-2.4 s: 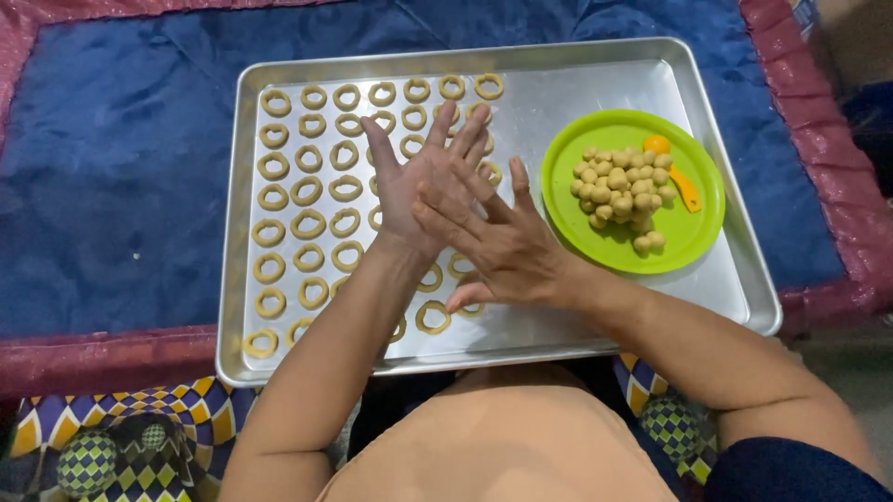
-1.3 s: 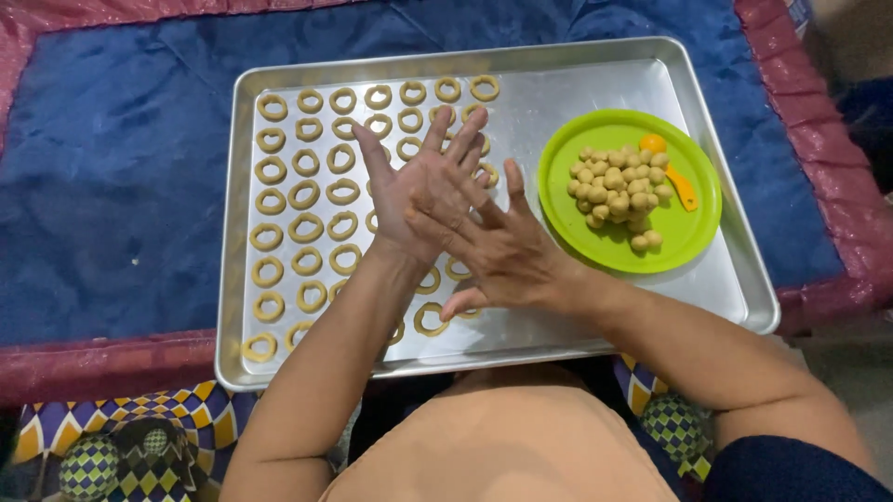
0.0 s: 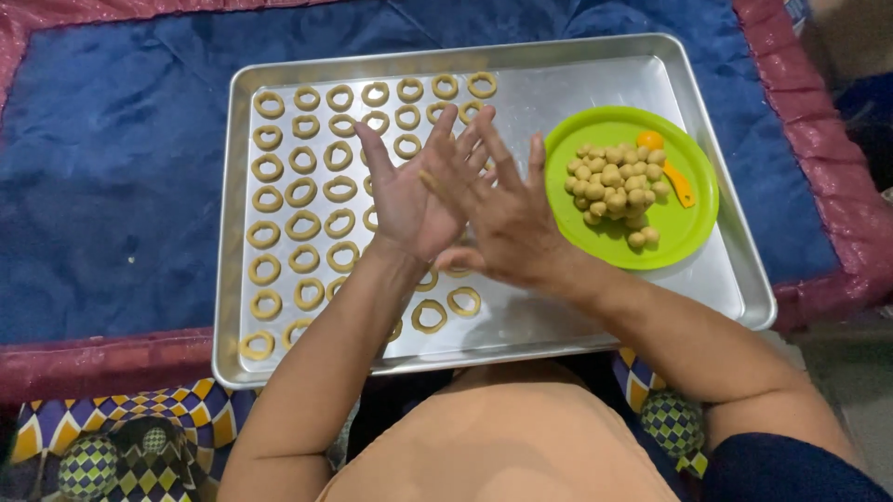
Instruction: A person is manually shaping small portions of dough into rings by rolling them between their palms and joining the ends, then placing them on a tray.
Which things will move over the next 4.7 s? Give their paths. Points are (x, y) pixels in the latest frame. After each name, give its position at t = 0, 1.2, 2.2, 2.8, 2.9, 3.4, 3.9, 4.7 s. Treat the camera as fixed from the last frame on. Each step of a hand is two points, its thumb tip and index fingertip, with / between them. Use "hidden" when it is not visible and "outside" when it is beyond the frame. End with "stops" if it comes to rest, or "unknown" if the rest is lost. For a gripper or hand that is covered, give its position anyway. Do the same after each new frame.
small tan dough piece: (435, 187) hidden (452, 197) (481, 168) (476, 161) (483, 196) (488, 208) (481, 205)
left hand: (354, 132)/(461, 103) (354, 138)/(456, 106) (357, 134)/(465, 99) (484, 149)/(494, 154) (477, 144)/(484, 146) (477, 180)/(476, 168) (471, 198)/(468, 193) (471, 193)/(469, 191)
right hand: (434, 261)/(426, 166) (426, 317)/(406, 208) (471, 244)/(457, 124) (494, 134)/(482, 125) (505, 135)/(485, 123) (511, 211)/(506, 207) (508, 191)/(515, 185) (485, 194)/(486, 189)

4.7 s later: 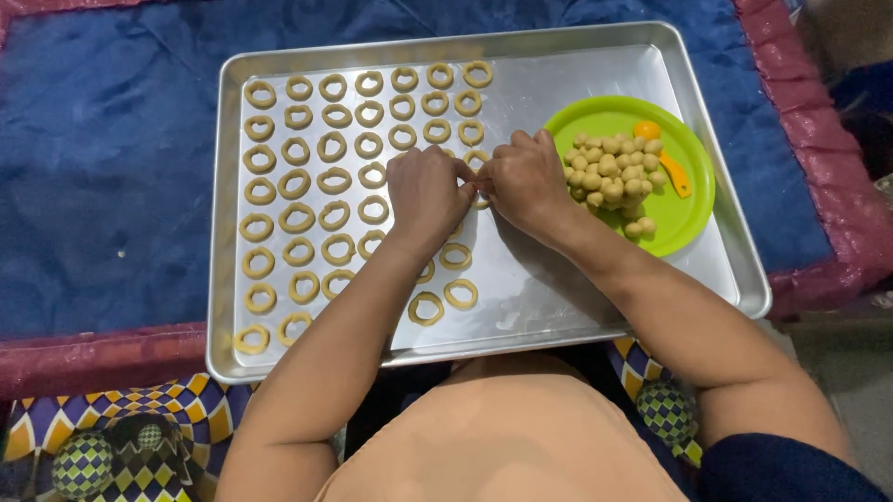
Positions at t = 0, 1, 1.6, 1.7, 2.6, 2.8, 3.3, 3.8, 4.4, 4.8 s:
small tan dough piece: hidden hidden hidden (474, 167) (440, 168) (433, 169) (423, 176) (412, 184) (407, 189) (404, 193)
left hand: (468, 183)/(466, 180) (476, 181)/(472, 175) (448, 119)/(482, 107) (410, 111)/(482, 97) (327, 117)/(422, 68) (327, 118)/(418, 75) (316, 117)/(409, 74) (324, 116)/(418, 80) (329, 122)/(422, 89) (342, 119)/(437, 87)
right hand: (482, 183)/(484, 178) (573, 177)/(566, 159) (512, 134)/(526, 123) (465, 162)/(477, 164) (428, 301)/(409, 180) (420, 256)/(432, 137) (419, 289)/(407, 172) (428, 303)/(411, 179) (425, 304)/(405, 184) (436, 319)/(401, 197)

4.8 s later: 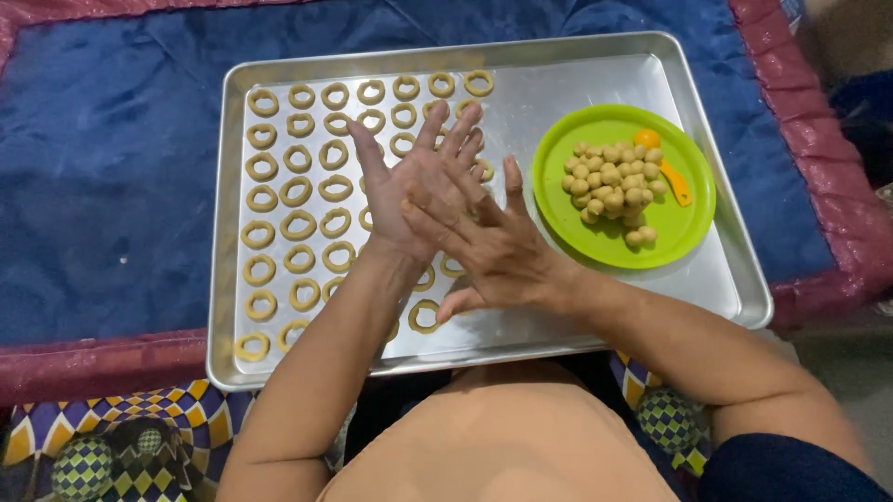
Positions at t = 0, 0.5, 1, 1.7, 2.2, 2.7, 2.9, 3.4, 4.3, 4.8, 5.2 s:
small tan dough piece: (407, 204) (444, 186) (429, 188) (420, 190) (440, 192) (430, 194) (426, 195) (425, 190) (455, 200) (473, 205) (470, 163)
left hand: (348, 131)/(440, 100) (361, 132)/(467, 105) (354, 131)/(462, 103) (352, 135)/(459, 104) (359, 132)/(466, 107) (357, 135)/(455, 110) (360, 139)/(462, 112) (354, 141)/(457, 113) (354, 141)/(457, 107) (438, 135)/(504, 129) (466, 137)/(472, 139)
right hand: (438, 328)/(404, 208) (441, 257)/(431, 164) (440, 269)/(424, 170) (427, 275)/(415, 180) (441, 270)/(432, 163) (425, 302)/(409, 193) (436, 293)/(421, 183) (425, 275)/(418, 175) (420, 294)/(410, 186) (461, 179)/(469, 175) (487, 162)/(485, 138)

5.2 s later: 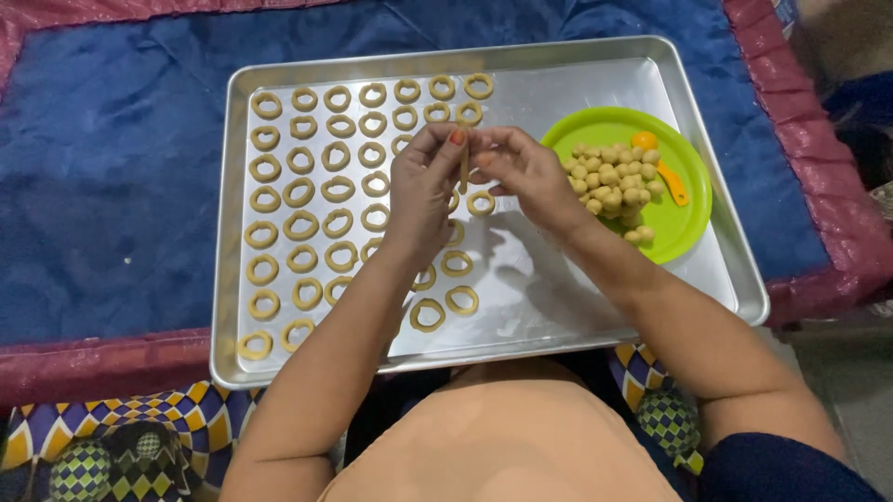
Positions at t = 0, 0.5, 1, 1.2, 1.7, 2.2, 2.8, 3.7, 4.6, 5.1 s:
small tan dough piece: (465, 159) (480, 191) (488, 242) (494, 240) (489, 236) stops
left hand: (461, 133)/(467, 136) (479, 177)/(473, 162) (469, 225)/(467, 226) (468, 227)/(469, 227) (464, 222)/(469, 224) (468, 222)/(470, 224) (478, 230)/(478, 225) (495, 244)/(485, 236) (339, 136)/(446, 83) (340, 133)/(440, 91)
right hand: (482, 158)/(479, 135) (510, 206)/(501, 202) (498, 235)/(507, 240) (518, 206)/(520, 205) (493, 229)/(495, 219) (491, 224)/(492, 215) (514, 193)/(520, 195) (582, 171)/(574, 174) (431, 259)/(429, 164) (423, 258)/(426, 161)

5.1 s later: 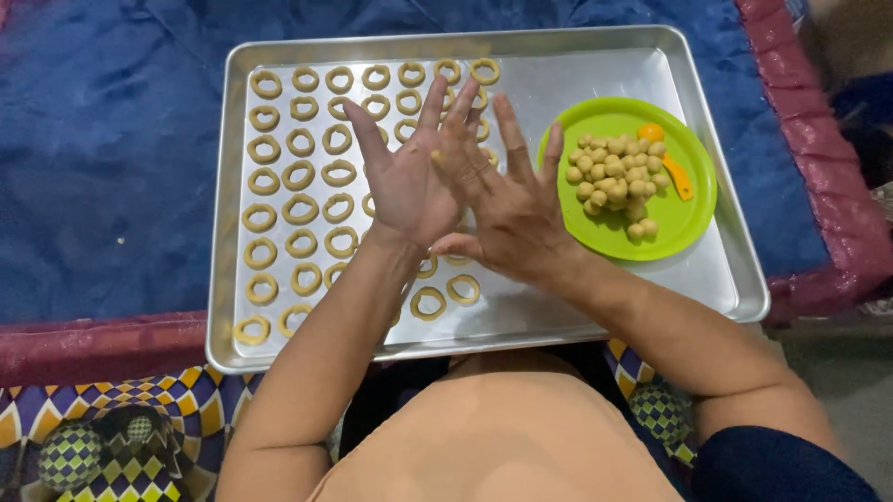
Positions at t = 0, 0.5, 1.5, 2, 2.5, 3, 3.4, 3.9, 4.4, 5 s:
small tan dough piece: (437, 158) (449, 173) (433, 174) (427, 178) (423, 175) (442, 178) (456, 181) (445, 178) (434, 174) (429, 176)
left hand: (346, 115)/(448, 76) (359, 122)/(468, 86) (353, 112)/(466, 78) (354, 120)/(461, 88) (350, 124)/(451, 88) (347, 125)/(441, 94) (364, 119)/(479, 91) (353, 123)/(454, 93) stops
right hand: (427, 247)/(433, 147) (455, 181)/(449, 171) (448, 212)/(435, 178) (423, 291)/(415, 187) (428, 290)/(414, 185) (421, 268)/(416, 166) (450, 223)/(459, 116) (423, 279)/(413, 172) (433, 256)/(422, 156) (425, 290)/(405, 184)

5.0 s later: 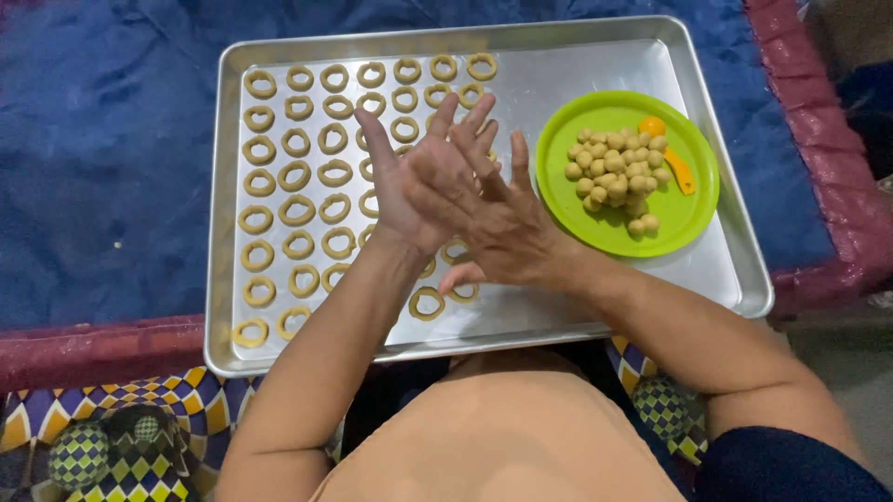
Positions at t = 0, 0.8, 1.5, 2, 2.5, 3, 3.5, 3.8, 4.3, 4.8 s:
small tan dough piece: (429, 177) (423, 179) (441, 180) (456, 182) (476, 158) (502, 223) (507, 261) (504, 261) stops
left hand: (354, 122)/(458, 91) (359, 125)/(461, 92) (358, 123)/(464, 88) (397, 117)/(490, 100) (478, 129)/(481, 122) (504, 205)/(502, 189) (484, 249)/(483, 245) (488, 245)/(488, 242) (490, 242)/(491, 239) (485, 224)/(491, 217)
right hand: (426, 292)/(405, 185) (432, 282)/(419, 164) (430, 307)/(403, 197) (443, 195)/(438, 168) (504, 141)/(494, 112) (522, 250)/(522, 235) (531, 261)/(523, 238) (526, 237)/(530, 231) (525, 225)/(525, 225) (608, 202)/(598, 209)

